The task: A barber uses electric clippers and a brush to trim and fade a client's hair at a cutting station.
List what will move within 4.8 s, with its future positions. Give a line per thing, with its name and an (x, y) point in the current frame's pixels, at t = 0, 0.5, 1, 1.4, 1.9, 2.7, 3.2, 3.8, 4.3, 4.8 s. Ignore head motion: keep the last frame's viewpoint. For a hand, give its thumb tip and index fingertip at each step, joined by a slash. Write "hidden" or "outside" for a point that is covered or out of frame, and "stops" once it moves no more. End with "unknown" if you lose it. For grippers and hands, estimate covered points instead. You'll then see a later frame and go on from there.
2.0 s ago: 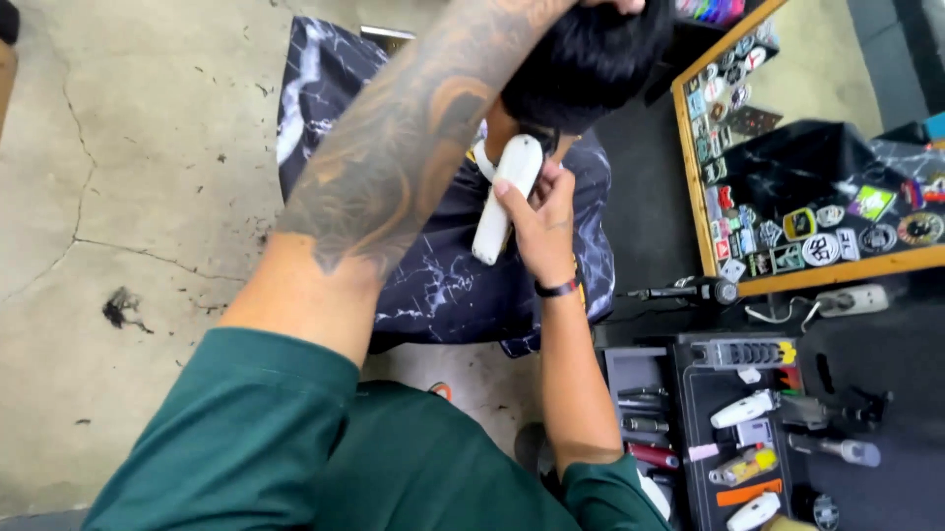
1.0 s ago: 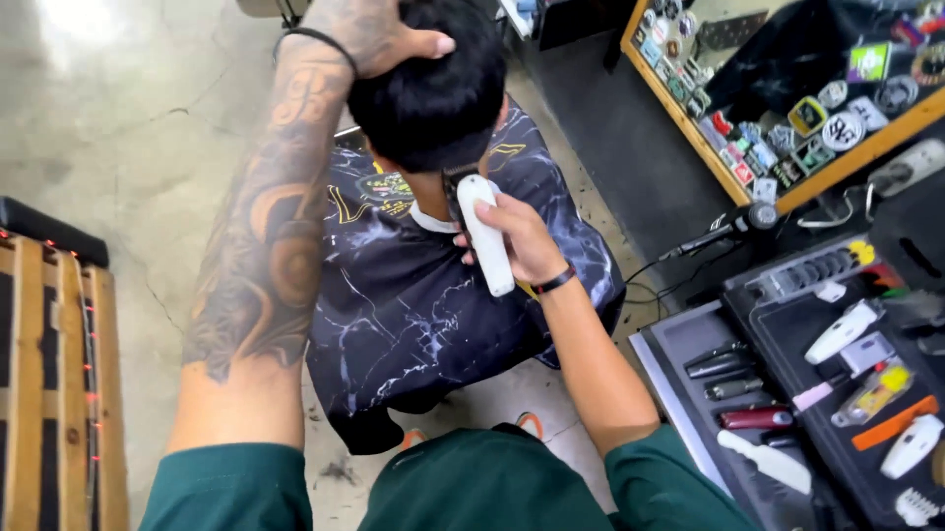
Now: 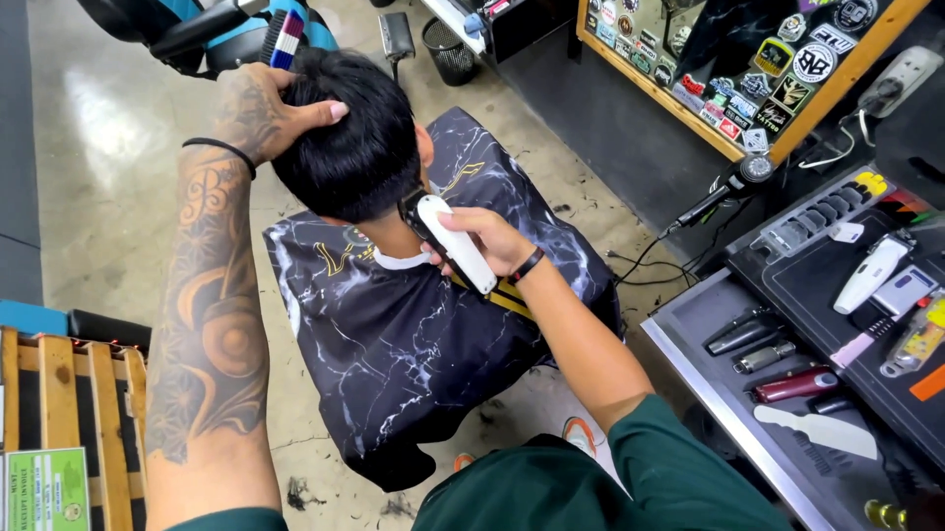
white electric hair clipper: (450, 242) (459, 243) (456, 270) (425, 268) (415, 267) (421, 250) (406, 270) (396, 282) (378, 268) (413, 278)
small blue, white and red striped brush: (283, 41) (283, 45) (291, 41) (311, 26) (305, 16) (296, 28) hidden hidden hidden hidden
left hand: (346, 109)/(316, 106) (345, 111)/(312, 110) (357, 103)/(307, 104) (378, 89)/(315, 78) (373, 84)/(317, 70) (365, 94)/(309, 109) (374, 85)/(318, 90) (389, 83)/(340, 77) (390, 86)/(350, 84) (370, 102)/(320, 93)
right hand: (439, 226)/(427, 230) (440, 222)/(432, 229) (427, 276)/(429, 255) (403, 256)/(416, 237) (393, 259)/(409, 226) (405, 249)/(407, 225) (385, 268)/(408, 226) (373, 274)/(412, 239) (366, 269)/(399, 226) (393, 264)/(405, 232)

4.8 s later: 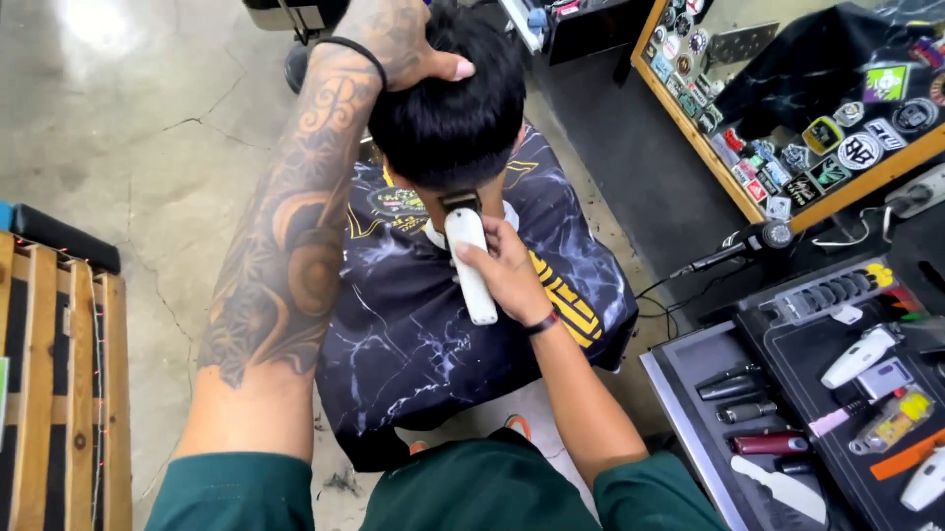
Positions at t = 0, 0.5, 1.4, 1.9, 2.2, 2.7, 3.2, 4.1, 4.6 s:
white electric hair clipper: (470, 261) (492, 242) (509, 245) (511, 234) (511, 236) (514, 227) (517, 208) (511, 212) (505, 252)
left hand: (472, 67)/(417, 41) (436, 65)/(381, 38) (417, 74)/(387, 55) (416, 76)/(393, 57) (417, 77)/(393, 58) (418, 76)/(396, 58) (418, 77)/(400, 55) (429, 72)/(401, 67) (452, 68)/(384, 56)
right hand: (457, 242)/(469, 211) (487, 223)/(476, 216) (505, 219)/(480, 219) (511, 212)/(482, 221) (510, 213)/(482, 221) (513, 206)/(485, 210) (520, 197)/(495, 196) (506, 205)/(491, 192) (489, 226)/(484, 218)

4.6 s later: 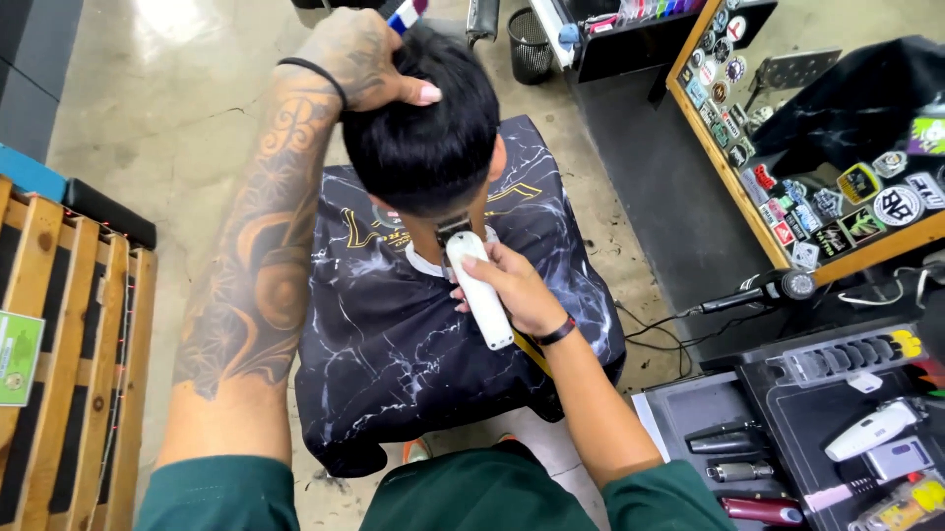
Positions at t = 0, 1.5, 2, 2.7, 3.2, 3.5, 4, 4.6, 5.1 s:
white electric hair clipper: (477, 285) (431, 268) (414, 260) (396, 245) (411, 269) (432, 282) (418, 267) (418, 268) (437, 273)
left hand: (441, 97)/(377, 81) (488, 81)/(444, 54) (492, 82)/(448, 52) (489, 84)/(449, 52) (488, 90)/(443, 54) (476, 93)/(428, 51) (460, 91)/(409, 60) (447, 94)/(393, 67) (438, 94)/(389, 71)
right hand: (461, 258)/(462, 248) (414, 257)/(456, 229) (398, 253)/(442, 226) (385, 251)/(427, 220) (392, 253)/(436, 223) (414, 260)/(451, 233) (406, 257)/(443, 228) (413, 256)/(435, 226) (426, 258)/(437, 231)

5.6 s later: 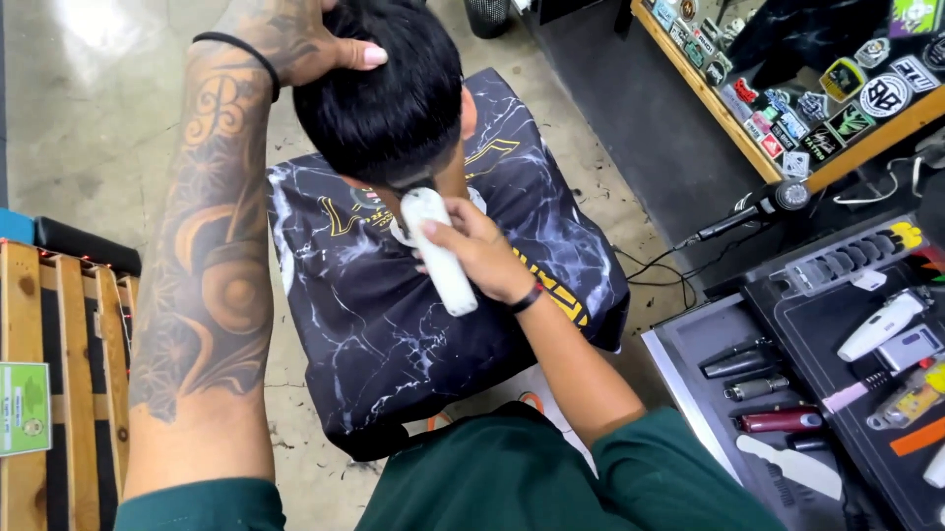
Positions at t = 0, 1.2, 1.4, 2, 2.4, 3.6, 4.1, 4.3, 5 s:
white electric hair clipper: (437, 248) (460, 234) (470, 233) (488, 231) (481, 210) (568, 237) (627, 307) (601, 348) (593, 423)
small blue, white and red striped brush: hidden outside outside outside outside (377, 47) (441, 199) (413, 221) (450, 188)
left hand: (383, 54)/(341, 7) (369, 71)/(315, 65) (365, 73)/(309, 64) (359, 75)/(337, 55) (358, 77)/(332, 49) (372, 128)/(399, 86) (442, 238)/(432, 241) (396, 240)/(388, 253) (430, 228)/(417, 239)
right hand: (426, 229)/(428, 211) (453, 217)/(442, 205) (456, 215)/(446, 206) (464, 206)/(457, 202) (470, 193)/(459, 190) (587, 201)/(550, 195) (647, 274)/(609, 257) (632, 308)/(583, 290) (592, 402)/(574, 375)

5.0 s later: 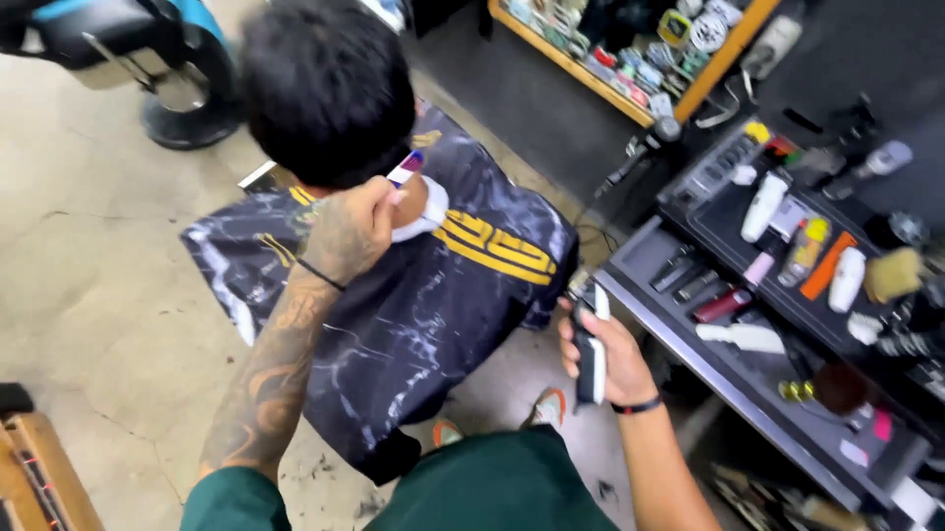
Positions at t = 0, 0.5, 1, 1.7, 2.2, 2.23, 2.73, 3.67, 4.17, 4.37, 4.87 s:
white electric hair clipper: (591, 339) (661, 355) (735, 361) (793, 401) (643, 330) (631, 329) (577, 354) (528, 346) (585, 332) (611, 326) (684, 309)
small blue, white and red striped brush: (403, 171) (652, 274) (680, 219) (696, 173) hidden hidden hidden hidden hidden hidden (643, 278)
neck duster with yellow bristles and wooden handle: (892, 274) (892, 274) (892, 274) (892, 274) (892, 274) (892, 274) outside (698, 267) (879, 286) (941, 283) outside
left hand: (394, 213)/(385, 227) (656, 321)/(664, 285) (662, 253)/(660, 246) (679, 195)/(689, 186) (654, 319)/(640, 321) (644, 318)/(630, 320) (587, 346)/(578, 340) (531, 343)/(524, 332) unknown
right hand: (584, 320)/(560, 307) (672, 350)/(641, 333) (734, 335)/(703, 339) (789, 374)/(767, 382) (761, 309)/(758, 291) (776, 292)/(773, 287) outside (694, 273)/(701, 263) (847, 293)/(870, 303) (900, 291)/(933, 298) (704, 320)/(684, 283)

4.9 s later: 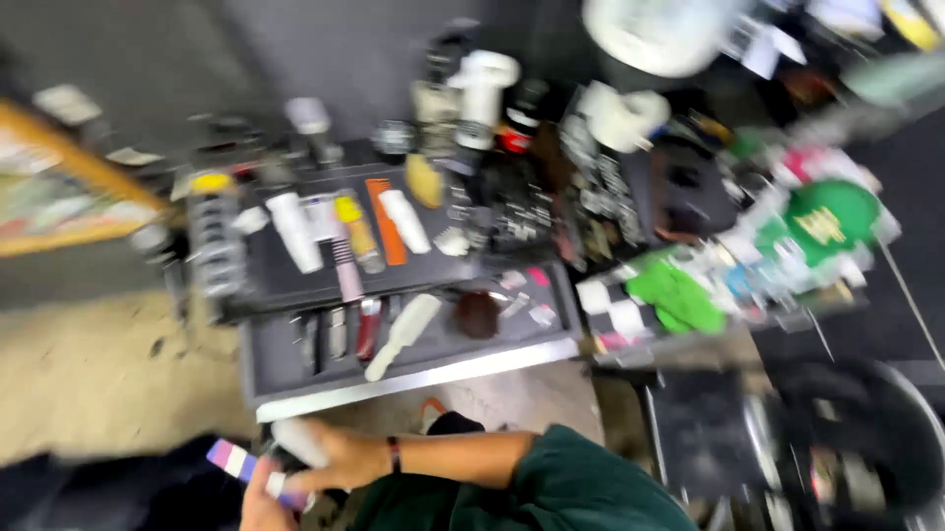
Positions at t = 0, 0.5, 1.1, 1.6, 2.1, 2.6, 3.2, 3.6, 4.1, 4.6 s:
white electric hair clipper: (300, 445) (232, 484) outside outside outside outside outside outside outside outside
small blue, white and red striped brush: (239, 463) outside outside outside outside outside outside outside outside outside
left hand: (266, 483)/(257, 470) outside outside outside outside outside outside outside outside outside
right hand: (294, 487)/(270, 431) (207, 493)/(203, 482) outside outside outside outside outside outside outside outside

